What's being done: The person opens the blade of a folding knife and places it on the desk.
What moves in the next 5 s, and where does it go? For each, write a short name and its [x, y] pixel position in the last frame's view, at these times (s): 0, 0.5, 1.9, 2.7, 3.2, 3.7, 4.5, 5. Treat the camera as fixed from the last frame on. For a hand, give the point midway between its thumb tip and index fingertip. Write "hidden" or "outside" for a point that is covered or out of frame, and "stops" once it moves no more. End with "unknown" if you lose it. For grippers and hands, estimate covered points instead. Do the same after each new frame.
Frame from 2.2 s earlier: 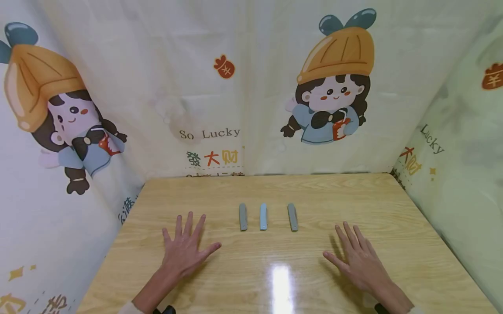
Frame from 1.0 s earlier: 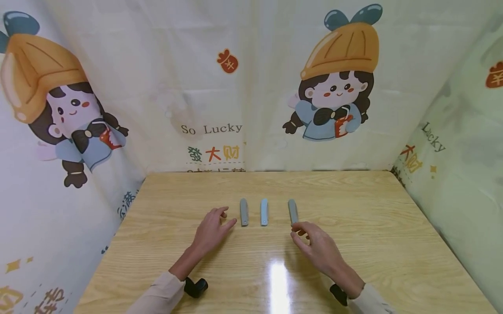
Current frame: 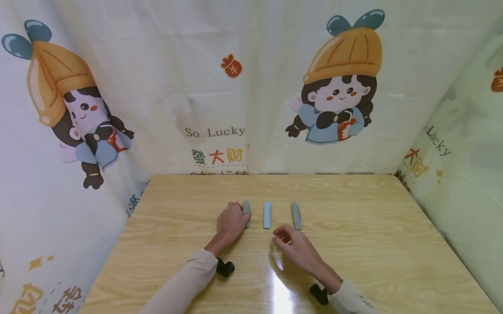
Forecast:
gray folding knife: [247, 215] [245, 213] [257, 226] [264, 235] [264, 236] stops
left hand: [245, 214] [246, 213] [258, 226] [266, 233] [264, 234] stops

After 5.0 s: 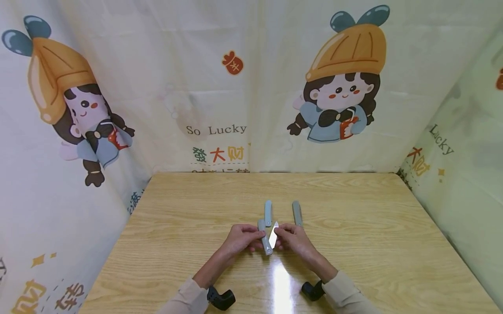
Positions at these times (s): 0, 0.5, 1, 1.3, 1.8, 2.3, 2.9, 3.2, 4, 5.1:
left hand: [264, 236] [261, 237] [257, 237] [256, 237] [256, 239] [254, 233] [259, 246] [259, 247] [258, 249] [257, 253]
right hand: [274, 234] [274, 235] [276, 234] [277, 233] [278, 233] [281, 232] [281, 231] [280, 231] [282, 230] [285, 231]

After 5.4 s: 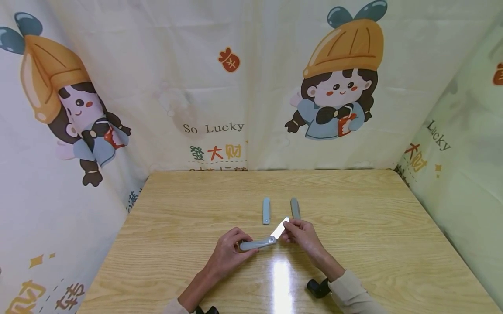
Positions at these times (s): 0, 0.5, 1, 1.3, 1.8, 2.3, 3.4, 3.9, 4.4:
gray folding knife: [262, 243] [260, 241] [258, 239] [259, 239] [260, 238] [261, 236] [254, 214] [246, 209] [246, 208]
left hand: [255, 251] [253, 249] [251, 248] [251, 249] [250, 246] [246, 246] [244, 228] [242, 220] [243, 219]

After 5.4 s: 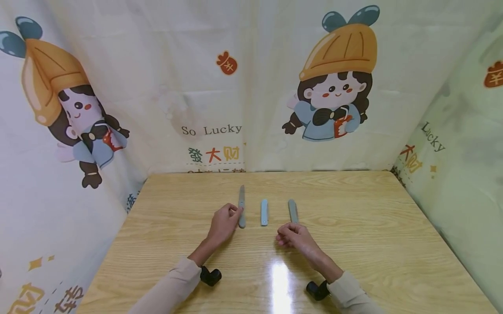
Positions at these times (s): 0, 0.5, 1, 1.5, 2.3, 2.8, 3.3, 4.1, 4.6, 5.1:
light blue folding knife: [264, 212] [264, 212] [264, 212] [265, 211] [264, 211] [266, 211] [270, 217] [271, 233] stops
left hand: [240, 212] [250, 213] [260, 210] [264, 213] [266, 213] [266, 211] [270, 218] [273, 235] stops

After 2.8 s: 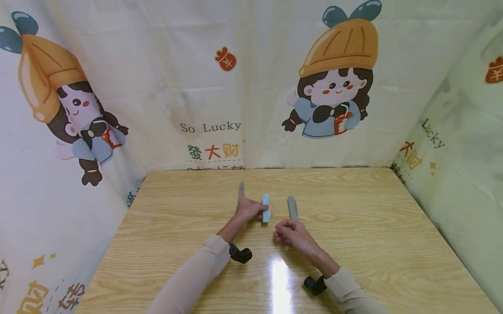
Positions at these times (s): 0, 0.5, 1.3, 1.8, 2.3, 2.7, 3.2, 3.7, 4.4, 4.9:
light blue folding knife: [266, 208] [270, 214] [271, 231] [271, 233] stops
left hand: [266, 209] [270, 215] [273, 233] [272, 234] stops

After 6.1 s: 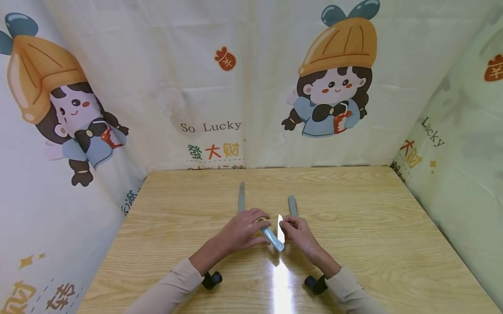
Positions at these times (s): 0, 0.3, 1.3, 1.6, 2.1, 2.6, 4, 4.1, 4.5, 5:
left hand: [270, 235] [269, 239] [269, 241] [268, 242] [267, 240] [265, 241] [262, 239] [261, 240] [261, 241] [263, 244]
right hand: [280, 226] [278, 227] [279, 228] [279, 228] [280, 227] [282, 228] [289, 224] [289, 224] [290, 222] [292, 221]

